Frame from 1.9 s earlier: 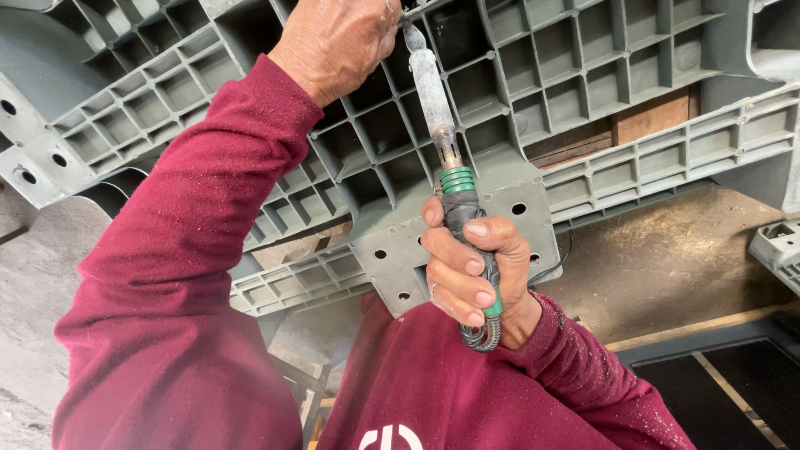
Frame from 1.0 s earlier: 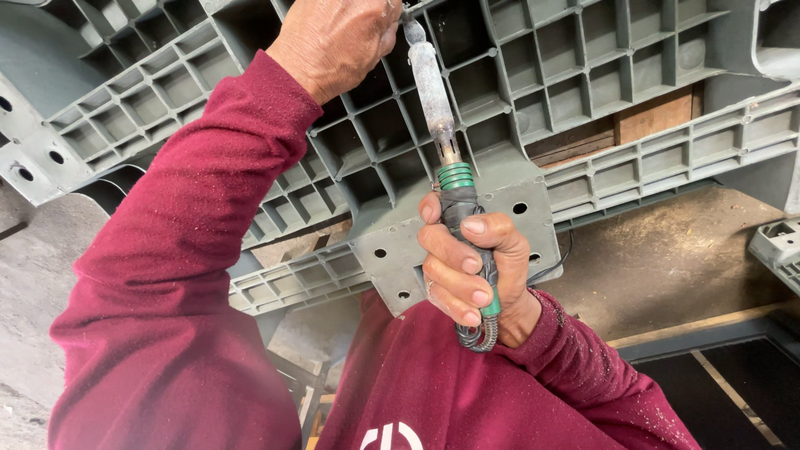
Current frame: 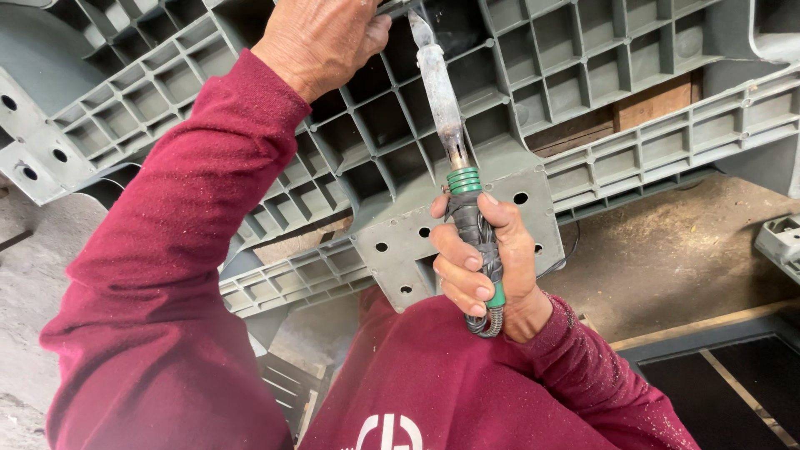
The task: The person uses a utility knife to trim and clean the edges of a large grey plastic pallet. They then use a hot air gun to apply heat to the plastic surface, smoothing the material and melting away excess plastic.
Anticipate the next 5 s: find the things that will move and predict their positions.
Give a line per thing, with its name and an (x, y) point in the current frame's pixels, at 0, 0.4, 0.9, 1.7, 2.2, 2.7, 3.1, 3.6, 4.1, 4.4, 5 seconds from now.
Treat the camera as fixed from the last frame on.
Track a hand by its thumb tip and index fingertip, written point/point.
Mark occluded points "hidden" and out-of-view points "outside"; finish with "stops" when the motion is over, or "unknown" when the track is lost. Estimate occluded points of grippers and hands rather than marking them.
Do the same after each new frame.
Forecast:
soldering iron with green taped handle: (462, 176) (456, 175) (445, 176) (436, 176) (436, 175) (435, 172) (433, 171) (473, 195) (565, 159) (542, 84) (527, 72)
left hand: (383, 24)/(357, 18) (385, 21)/(377, 11) (386, 13)/(377, 15) (389, 11)/(384, 9) (392, 14)/(387, 10) (391, 15)/(388, 7) (392, 14)/(391, 5) (394, 11)/(391, 1) outside (376, 12)/(371, 3) (383, 15)/(374, 16)
right hand: (490, 194)/(441, 209) (483, 194)/(434, 208) (468, 193)/(419, 208) (454, 188)/(403, 203) (454, 186)/(402, 200) (453, 183)/(400, 196) (453, 182)/(397, 194) (491, 216)/(445, 228) (579, 185)/(595, 149) (570, 113)/(575, 67) (563, 97)/(553, 49)

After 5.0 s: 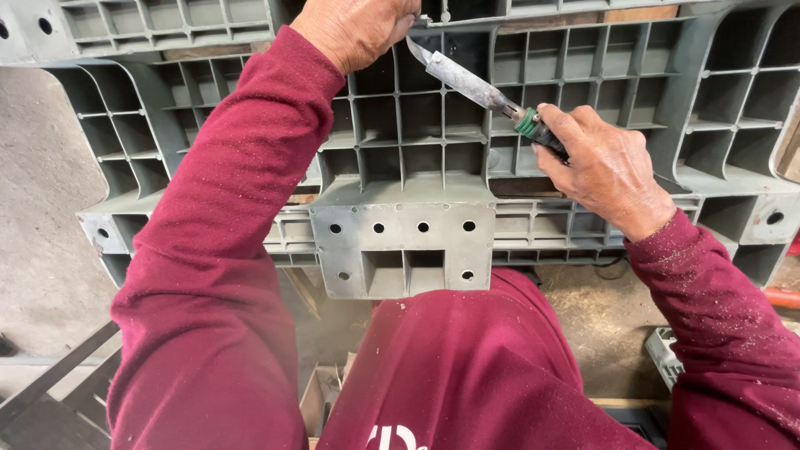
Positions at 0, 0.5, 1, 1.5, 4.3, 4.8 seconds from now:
soldering iron with green taped handle: (518, 116) (521, 116) (527, 106) (530, 104) (538, 99) (546, 92)
left hand: (413, 18)/(403, 15) (413, 17)/(398, 25) (414, 22)/(405, 29) (406, 28)/(400, 34) unknown
right hand: (539, 149)/(544, 106) (543, 147)/(548, 105) (546, 134)/(553, 85) (552, 131)/(558, 80) (558, 126)/(562, 84) (564, 119)/(568, 75)

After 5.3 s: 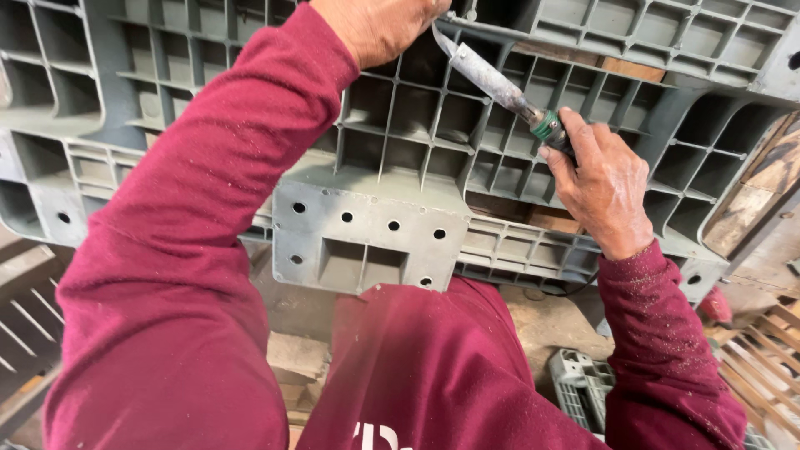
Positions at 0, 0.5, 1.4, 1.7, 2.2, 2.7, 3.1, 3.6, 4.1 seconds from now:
soldering iron with green taped handle: (536, 119) (542, 128) (541, 130) (546, 127) (538, 134) (540, 134) (551, 131) (553, 123) (554, 122)
left hand: (440, 8)/(431, 12) (449, 4)/(437, 7) (454, 1)/outside (452, 3)/outside (450, 0)/outside (451, 4)/outside (451, 5)/outside stops
right hand: (546, 148)/(564, 109) (547, 161)/(570, 124) (545, 161)/(572, 126) (549, 157)/(574, 121) (544, 166)/(563, 135) (546, 167)/(565, 135) (550, 160)/(579, 121) (557, 153)/(584, 116) (557, 152)/(583, 116)

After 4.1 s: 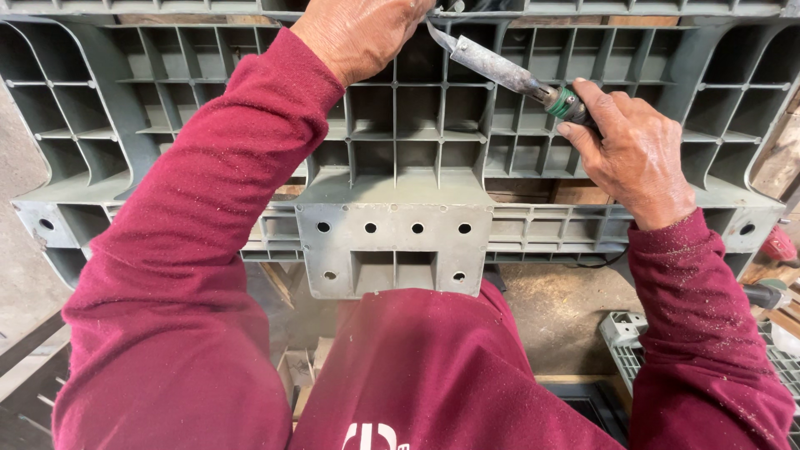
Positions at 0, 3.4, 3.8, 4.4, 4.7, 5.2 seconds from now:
soldering iron with green taped handle: (551, 98) (533, 120) (537, 113) (542, 104) (540, 107) (536, 107)
right hand: (561, 128)/(581, 86) (544, 151)/(560, 118) (552, 142)/(566, 103) (555, 132)/(573, 95) (551, 133)/(569, 99) (548, 137)/(565, 102)

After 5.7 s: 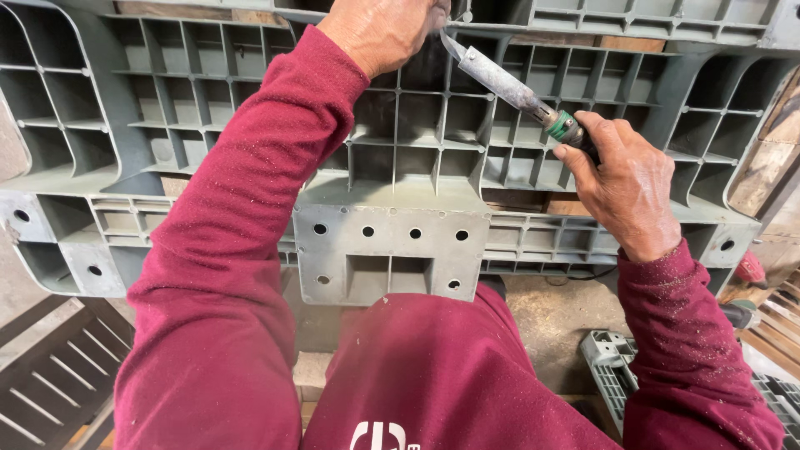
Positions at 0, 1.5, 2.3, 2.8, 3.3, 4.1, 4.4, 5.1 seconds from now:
soldering iron with green taped handle: (551, 119) (498, 189) (512, 197) (429, 218) (412, 214) (434, 202) (440, 205) (439, 205)
left hand: (445, 17)/(436, 12) (438, 31)/(428, 31) (445, 8)/(439, 1) unknown
right hand: (558, 148)/(579, 117) (509, 208)/(496, 192) (511, 225)/(516, 200) (440, 234)/(408, 239) (424, 228)/(384, 231) (445, 223)/(403, 224) (451, 225)/(408, 226) (453, 222)/(406, 227)

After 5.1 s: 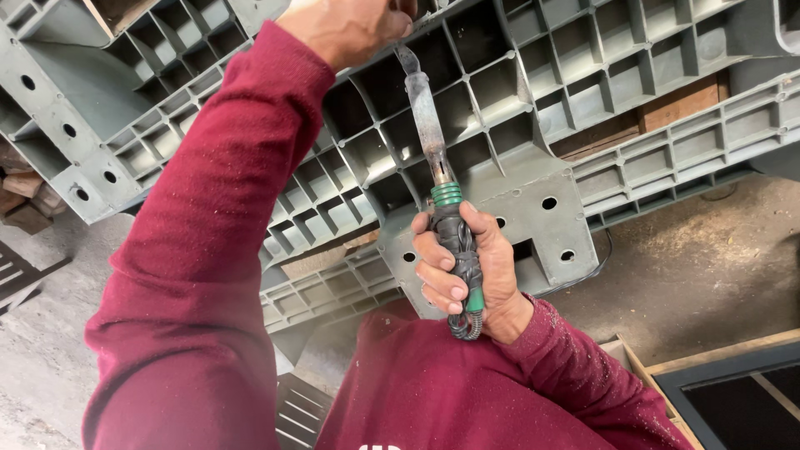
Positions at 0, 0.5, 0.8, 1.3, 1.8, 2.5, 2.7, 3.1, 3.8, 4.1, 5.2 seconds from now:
left hand: (406, 24)/(405, 18) (405, 19)/(401, 11) (401, 19)/(392, 19) (400, 17)/(390, 19) (400, 15)/(388, 24) (401, 13)/(391, 21) (401, 12)/(391, 21) (401, 13)/(394, 22) (402, 13)/(391, 22) (396, 20)/(387, 26) (401, 31)/(391, 32)
right hand: (471, 201)/(421, 227) (446, 229)/(417, 230) (448, 227)/(419, 230) (450, 225)/(419, 230) (447, 225)/(417, 229) (446, 221)/(415, 228) (447, 220)/(416, 227) (449, 228)/(418, 233) (461, 217)/(427, 224) (457, 236)/(423, 242) (456, 230)/(417, 237)

